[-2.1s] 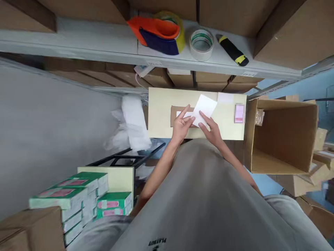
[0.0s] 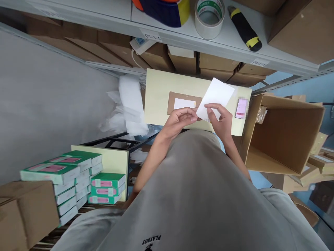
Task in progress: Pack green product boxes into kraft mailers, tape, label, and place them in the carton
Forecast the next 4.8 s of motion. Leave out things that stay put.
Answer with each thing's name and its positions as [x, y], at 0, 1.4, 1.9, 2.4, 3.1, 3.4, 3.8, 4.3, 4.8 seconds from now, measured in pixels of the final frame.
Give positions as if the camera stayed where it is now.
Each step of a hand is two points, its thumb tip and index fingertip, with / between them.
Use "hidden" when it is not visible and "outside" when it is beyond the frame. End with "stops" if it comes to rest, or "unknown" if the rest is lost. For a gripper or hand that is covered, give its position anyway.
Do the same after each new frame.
white shipping label: [215, 100] [209, 115] [196, 111] [191, 115] [188, 109] [187, 108] [178, 115] [154, 116] [129, 122]
left hand: [199, 119]/[196, 119] [197, 126]/[191, 107] [181, 117]/[179, 120] [192, 123]/[195, 111] [183, 111]/[189, 106] [180, 111]/[189, 106] [172, 115]/[184, 113] [142, 108]/[150, 113] [126, 117]/[137, 117]
right hand: [208, 108]/[203, 108] [205, 121]/[203, 114] [205, 120]/[201, 114] [189, 119]/[188, 112] [184, 115]/[184, 115] [183, 114]/[183, 116] [173, 114]/[177, 117] [153, 122]/[158, 123] [129, 120]/[135, 121]

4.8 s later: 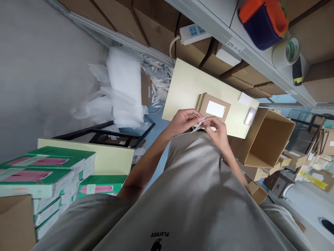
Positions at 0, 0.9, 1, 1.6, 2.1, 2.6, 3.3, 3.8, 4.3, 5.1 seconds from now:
white shipping label: [199, 124] [129, 120] [108, 122] [143, 123] [206, 118] [244, 129] [235, 127] [227, 126] [235, 128] [245, 119]
label backing paper: hidden [185, 109] [189, 102] [162, 88] hidden hidden hidden hidden hidden hidden
left hand: [204, 120]/[201, 120] [111, 125]/[122, 129] [100, 134]/[110, 136] [134, 129]/[141, 127] [204, 137]/[198, 130] [238, 137]/[238, 134] [226, 128]/[224, 126] [215, 127]/[219, 120] [240, 131]/[236, 129] [246, 122]/[233, 121]
right hand: [203, 123]/[202, 124] [196, 107]/[198, 107] [194, 104]/[195, 104] [162, 90]/[159, 84] [213, 106]/[208, 104] [248, 116]/[243, 115] [245, 124]/[240, 124] [238, 126]/[236, 118] [234, 129]/[234, 117] [242, 124]/[236, 125]

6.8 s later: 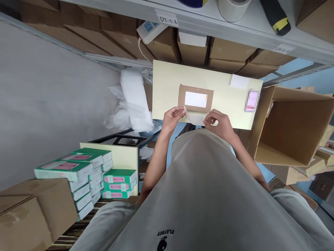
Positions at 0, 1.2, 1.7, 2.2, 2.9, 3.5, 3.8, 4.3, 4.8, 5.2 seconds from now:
white shipping label: [195, 118] [197, 100] stops
left hand: [187, 111]/[184, 110] [188, 97]/[186, 97] [187, 97]/[185, 97] [186, 97]/[186, 97] [186, 97]/[186, 97] [194, 105]/[186, 98] [196, 106]/[186, 98] [191, 97]/[186, 97] [186, 95]/[187, 93] [196, 109]/[196, 97]
right hand: [202, 121]/[206, 124] [205, 101]/[208, 103] [205, 101]/[208, 103] [206, 102]/[208, 103] [207, 102]/[207, 104] [200, 104]/[206, 102] [203, 100]/[206, 102] [205, 96]/[207, 102] [203, 95]/[207, 100] [197, 104]/[201, 94]

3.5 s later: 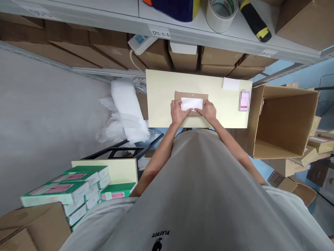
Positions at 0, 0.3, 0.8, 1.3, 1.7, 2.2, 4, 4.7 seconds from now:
white shipping label: [192, 104] [192, 104] [192, 104] [192, 105] [192, 105] [192, 105] [200, 117] [208, 113]
small kraft mailer box: [192, 103] [192, 103] [192, 103] [192, 103] [192, 103] [192, 103] [199, 116] [205, 113]
left hand: [190, 109]/[182, 103] [192, 110]/[182, 103] [186, 102]/[181, 103] [182, 100]/[182, 98] [193, 114]/[192, 101] [192, 116]/[192, 104] [185, 115]/[184, 111] [202, 105]/[197, 103]
right hand: [196, 108]/[202, 105] [199, 104]/[202, 106] [200, 99]/[203, 105] [198, 99]/[202, 103] [194, 108]/[197, 98] [192, 111]/[195, 101] [209, 120]/[212, 116] [222, 119]/[220, 122]

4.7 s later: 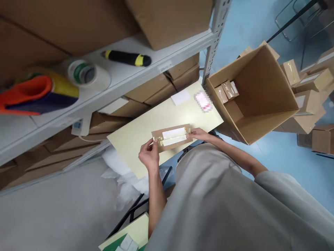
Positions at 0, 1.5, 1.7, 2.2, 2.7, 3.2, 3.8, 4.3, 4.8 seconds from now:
white shipping label: [174, 136] [224, 94] [224, 94] hidden hidden hidden hidden hidden hidden
small kraft mailer box: [173, 137] [226, 95] stops
green product box: [148, 247] [148, 247] [148, 247] [148, 247] [148, 247] [148, 247] [150, 248] [157, 239] [162, 216]
left hand: [156, 140]/[154, 139] [235, 81]/[235, 75] [229, 94]/[230, 91] [186, 174]/[187, 170] outside outside [157, 243]/[160, 245] [162, 249]/[166, 245] [163, 232]/[167, 224]
right hand: [185, 136]/[188, 137] [253, 91]/[249, 94] [249, 95]/[246, 97] [201, 135]/[196, 130] outside outside outside [145, 249]/[144, 242] [155, 225]/[150, 212]

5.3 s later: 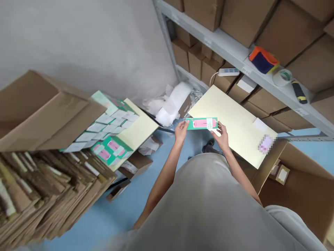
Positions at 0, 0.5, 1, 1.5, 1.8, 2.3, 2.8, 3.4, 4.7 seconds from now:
green product box: [201, 124] [223, 106] [220, 100] [206, 96] [204, 89] [215, 100] [231, 103] [232, 104] [225, 98]
left hand: [189, 121]/[187, 122] [211, 97]/[212, 104] [213, 91]/[213, 96] [199, 83]/[200, 91] [189, 84]/[195, 92] [213, 79]/[214, 87] [235, 88]/[236, 89] [241, 94]/[236, 89] [217, 102]/[215, 97]
right hand: [211, 131]/[216, 120] [235, 112]/[236, 105] [226, 103]/[228, 103] [207, 96]/[216, 94] [204, 92]/[215, 87] [221, 106]/[219, 111] [236, 112]/[227, 114] [228, 113]/[235, 109] [224, 94]/[237, 98]

